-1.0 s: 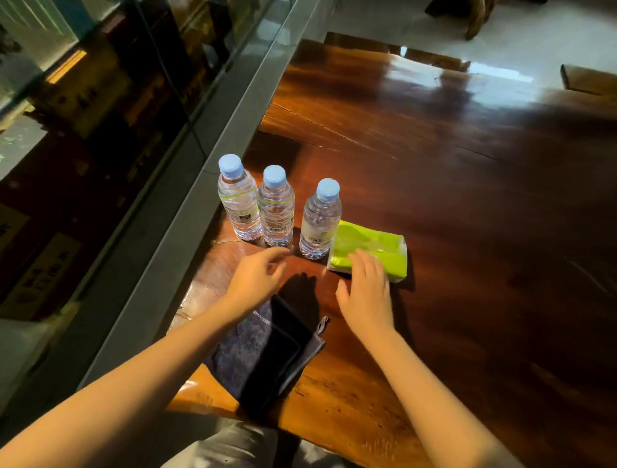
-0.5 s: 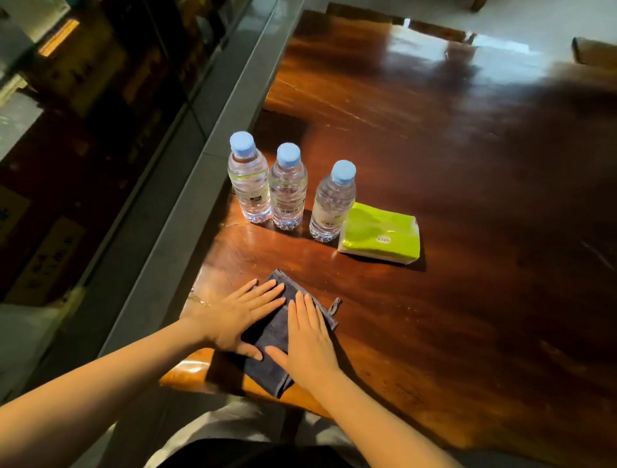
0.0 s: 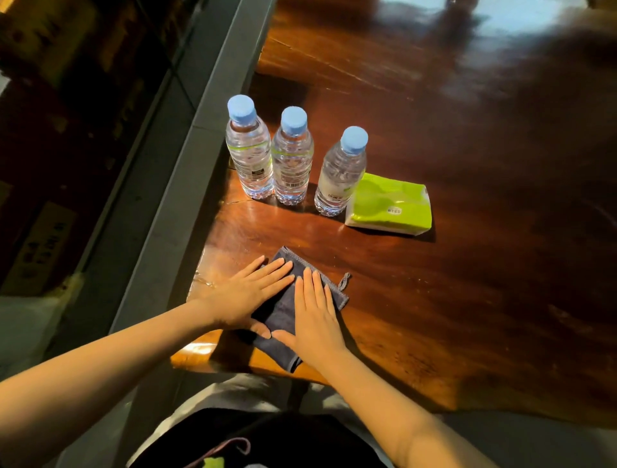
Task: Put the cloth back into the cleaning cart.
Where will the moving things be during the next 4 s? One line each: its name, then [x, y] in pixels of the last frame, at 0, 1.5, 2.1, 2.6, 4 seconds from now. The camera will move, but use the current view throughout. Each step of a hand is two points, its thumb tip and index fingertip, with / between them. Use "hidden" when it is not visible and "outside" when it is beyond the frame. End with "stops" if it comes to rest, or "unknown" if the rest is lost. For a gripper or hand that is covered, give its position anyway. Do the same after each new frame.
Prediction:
dark gray folded cloth: [283, 309] [260, 335] outside hidden outside
left hand: [278, 334]/[293, 270] [253, 335]/[250, 318] outside unknown
right hand: [270, 328]/[299, 272] [274, 324]/[258, 330] outside unknown

